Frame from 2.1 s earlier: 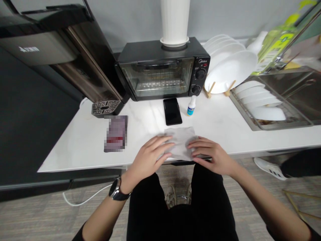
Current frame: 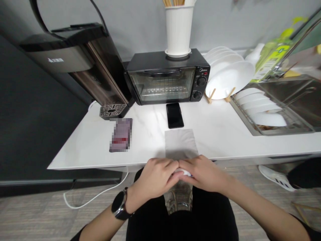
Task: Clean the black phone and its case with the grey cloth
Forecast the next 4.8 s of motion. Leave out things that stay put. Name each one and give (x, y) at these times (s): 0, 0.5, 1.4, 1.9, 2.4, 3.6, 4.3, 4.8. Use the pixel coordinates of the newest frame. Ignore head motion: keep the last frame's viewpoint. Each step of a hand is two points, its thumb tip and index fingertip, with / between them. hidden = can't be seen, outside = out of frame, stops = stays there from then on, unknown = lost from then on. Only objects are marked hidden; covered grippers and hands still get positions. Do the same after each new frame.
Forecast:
small white and blue spray bottle: (185, 173) (235, 165) (197, 138) (192, 134) (193, 134) (192, 135) (197, 135) (193, 166)
left hand: (184, 172)/(176, 174) (155, 163)/(147, 170) (165, 139)/(157, 146) (165, 139)/(156, 146) (165, 139)/(156, 146) (165, 139)/(157, 146) (164, 138)/(157, 145) (196, 172)/(184, 170)
right hand: (174, 180)/(179, 174) (235, 155)/(230, 158) (191, 141)/(185, 127) (189, 137)/(183, 131) (189, 137)/(185, 133) (182, 136)/(190, 140) (188, 133)/(196, 138) (187, 181)/(194, 167)

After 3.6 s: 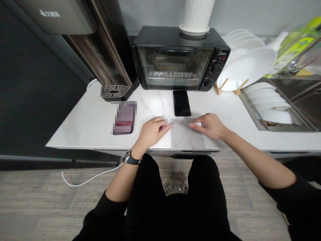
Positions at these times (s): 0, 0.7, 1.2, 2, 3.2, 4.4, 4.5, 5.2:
small white and blue spray bottle: (200, 125) (204, 124) (200, 153) (220, 97) stops
black smartphone: (182, 103) (182, 103) (182, 103) (183, 102) (188, 99) (196, 101) (192, 99) (188, 93)
translucent black-edged phone case: hidden hidden hidden hidden (188, 100) (197, 102) (193, 100) (189, 95)
left hand: (172, 126)/(162, 133) (170, 125)/(162, 132) (203, 159)/(191, 157) (192, 105)/(177, 93) (183, 108)/(185, 92) (190, 113)/(192, 89) (188, 111)/(190, 87) (186, 107)/(180, 80)
right hand: (190, 124)/(196, 129) (196, 121)/(202, 128) (195, 167)/(199, 154) (221, 88)/(217, 94) unknown

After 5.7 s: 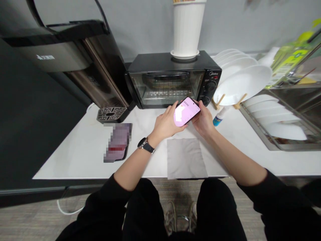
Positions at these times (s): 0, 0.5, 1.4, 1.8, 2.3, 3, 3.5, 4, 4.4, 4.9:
grey cleaning cloth: (186, 158) (186, 158) (186, 158) (186, 158) (186, 158) (186, 158) (186, 158) (194, 158) (203, 146) (197, 143)
black smartphone: (186, 112) (184, 110) (183, 110) (183, 111) (157, 107) (171, 119) (178, 125) stops
translucent black-edged phone case: (188, 114) (185, 115) (185, 116) (186, 117) (184, 120) (182, 127) (178, 134) (169, 151) (184, 149) (182, 149)
left hand: (185, 125)/(177, 101) (185, 124)/(178, 101) (186, 122)/(179, 103) (185, 122)/(180, 101) (168, 115)/(150, 87) (181, 131)/(187, 122) (171, 147)/(163, 123) (164, 164)/(158, 138) (180, 163)/(177, 135) (176, 160)/(174, 134)
right hand: (199, 99)/(190, 99) (197, 99)/(185, 100) (195, 100)/(189, 96) (195, 102)/(188, 99) (201, 106)/(198, 103) (191, 112)/(187, 108) (191, 123)/(190, 116) (210, 149)/(210, 147) (204, 149)/(203, 148) (176, 160)/(177, 146)

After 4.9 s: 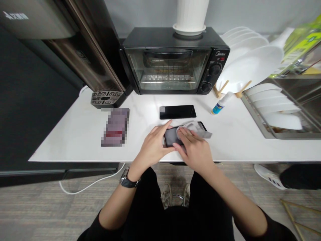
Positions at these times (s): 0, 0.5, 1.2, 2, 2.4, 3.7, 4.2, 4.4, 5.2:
grey cleaning cloth: (196, 130) (199, 125) (196, 124) (193, 128) (199, 130) (198, 128) (177, 139) (199, 128) (201, 127)
translucent black-edged phone case: (181, 135) (183, 134) (184, 135) (182, 136) (185, 134) stops
left hand: (174, 146)/(173, 120) (178, 148)/(175, 120) (178, 147)/(175, 120) (177, 147)/(176, 120) (179, 148)/(176, 121) (180, 148)/(176, 120) (176, 144)/(175, 121) (181, 149)/(178, 120) (181, 150)/(179, 120)
right hand: (173, 146)/(175, 132) (183, 148)/(193, 127) (175, 147)/(190, 126) (170, 146)/(183, 129) (188, 148)/(191, 133) (188, 146)/(189, 131) (166, 156)/(169, 141) (192, 145)/(193, 131) (190, 140)/(196, 128)

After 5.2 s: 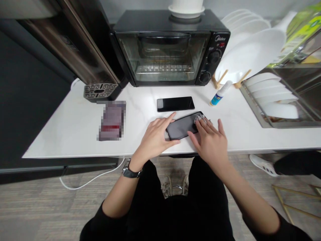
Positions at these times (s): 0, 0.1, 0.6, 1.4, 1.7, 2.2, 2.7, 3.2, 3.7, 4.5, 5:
grey cleaning cloth: (200, 119) (196, 119) (201, 120) (197, 118) (171, 132) (185, 118) (198, 117) (183, 130) (171, 132) (177, 131) (172, 127)
left hand: (180, 142)/(178, 112) (178, 140)/(178, 113) (180, 143)/(176, 113) (179, 144)/(175, 113) (171, 136)/(172, 112) (174, 139)/(174, 113) (179, 143)/(174, 112) (178, 141)/(174, 112) (171, 138)/(173, 111) (177, 142)/(175, 112) (172, 138)/(174, 112)
right hand: (189, 132)/(195, 120) (176, 132)/(187, 120) (194, 135)/(195, 124) (182, 133)/(193, 119) (161, 148)/(165, 135) (169, 136)/(179, 123) (186, 133)/(193, 120) (180, 141)/(182, 129) (161, 153)/(168, 135) (171, 159)/(177, 133) (156, 151)/(170, 129)

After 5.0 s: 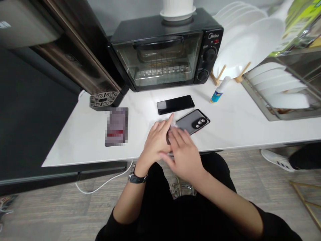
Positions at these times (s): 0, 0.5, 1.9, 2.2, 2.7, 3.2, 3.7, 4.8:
grey cleaning cloth: (173, 127) (196, 115) (190, 113) (172, 132) (178, 124) (190, 116) (199, 120) (199, 112)
left hand: (175, 138)/(175, 113) (183, 142)/(177, 112) (182, 140)/(176, 113) (178, 140)/(175, 114) (179, 139)/(176, 114) (180, 140)/(177, 115) stops
right hand: (160, 152)/(172, 129) (182, 134)/(196, 116) (178, 137)/(191, 118) (171, 161)/(173, 134) (166, 154)/(175, 128) (175, 145)/(186, 122) (192, 139)/(199, 119) (191, 142)/(193, 119)

